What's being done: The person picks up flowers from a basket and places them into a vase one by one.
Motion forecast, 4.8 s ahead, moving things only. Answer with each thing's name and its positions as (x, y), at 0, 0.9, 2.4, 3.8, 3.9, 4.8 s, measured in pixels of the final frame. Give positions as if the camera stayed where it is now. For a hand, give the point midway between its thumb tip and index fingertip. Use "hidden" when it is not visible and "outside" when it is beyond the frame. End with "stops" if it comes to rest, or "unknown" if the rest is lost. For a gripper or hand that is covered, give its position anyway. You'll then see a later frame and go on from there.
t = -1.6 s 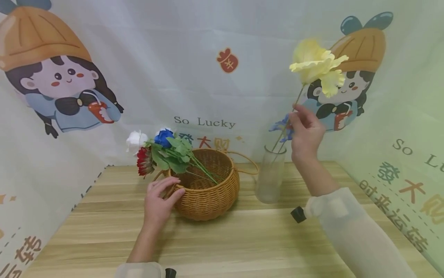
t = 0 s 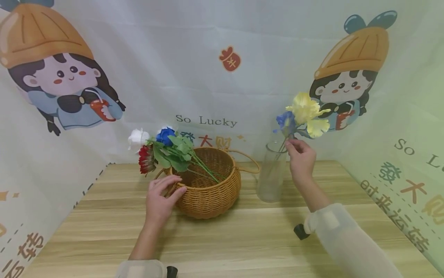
yellow artificial flower: (307, 114) (313, 131) (310, 123) (304, 135) stops
right hand: (277, 141) (276, 147) (279, 144) (263, 162) (260, 161) (222, 143)

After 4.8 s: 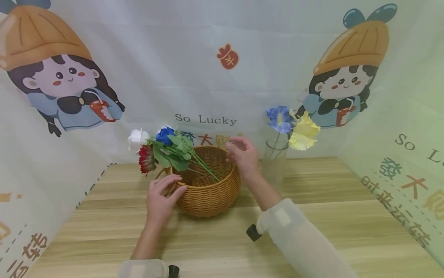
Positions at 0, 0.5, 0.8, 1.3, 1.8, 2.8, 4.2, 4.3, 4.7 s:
white rose with leafy stem: (164, 129) (164, 129) (164, 129) (164, 129) (160, 130) (162, 113) (177, 92) (175, 94) (182, 89)
blue rose with leafy stem: (165, 137) (165, 137) (165, 137) (165, 137) (165, 137) (179, 121) (212, 125) (222, 131) (233, 141)
right hand: (222, 142) (199, 147) (198, 150) (197, 155) (196, 159) (198, 154) (204, 147) stops

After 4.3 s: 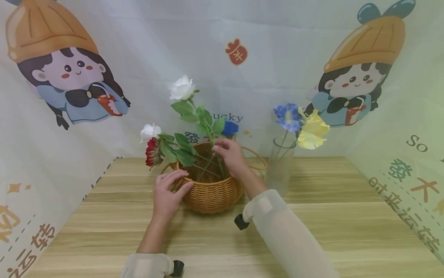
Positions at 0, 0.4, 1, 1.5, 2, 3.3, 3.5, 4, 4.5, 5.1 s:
white rose with leafy stem: (182, 90) (190, 85) (216, 72) (239, 55) (283, 25) (315, 31) (310, 41) (310, 55) (321, 67) (336, 80)
blue rose with leafy stem: (230, 128) (241, 139) stops
right hand: (209, 144) (209, 144) (220, 140) (233, 130) (257, 111) (284, 112) (283, 117) (283, 125) (286, 133) (286, 139)

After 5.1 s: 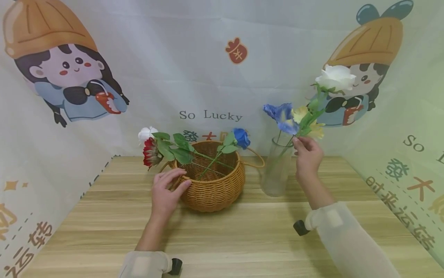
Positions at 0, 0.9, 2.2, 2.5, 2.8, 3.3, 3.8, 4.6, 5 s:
white rose with leafy stem: (335, 80) (336, 90) (339, 103) stops
right hand: (285, 138) (280, 142) (269, 148) (260, 146) (241, 141) (215, 140) (215, 146) (214, 148) (212, 148)

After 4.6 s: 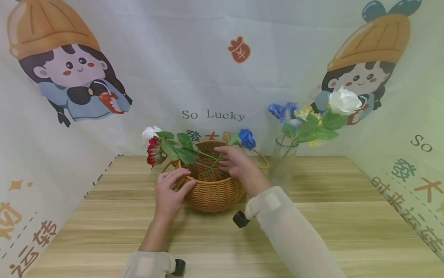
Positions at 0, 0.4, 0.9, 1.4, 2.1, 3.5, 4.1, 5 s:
blue rose with leafy stem: (246, 139) (246, 140) (248, 142) (253, 137) (254, 126) (300, 99) (300, 108) (316, 96)
right hand: (217, 148) (215, 148) (213, 147) (215, 145) (216, 143) (250, 123) (253, 133) (260, 125)

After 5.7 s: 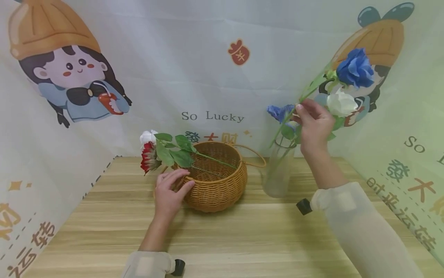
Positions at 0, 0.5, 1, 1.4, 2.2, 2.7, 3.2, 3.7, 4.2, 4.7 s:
blue rose with leafy stem: (354, 69) (356, 74) (347, 91) (352, 104) (344, 110) (340, 114) stops
right hand: (287, 107) (291, 109) (293, 123) (296, 129) (293, 133) (290, 138) (289, 139) (288, 147) (274, 153) (251, 151)

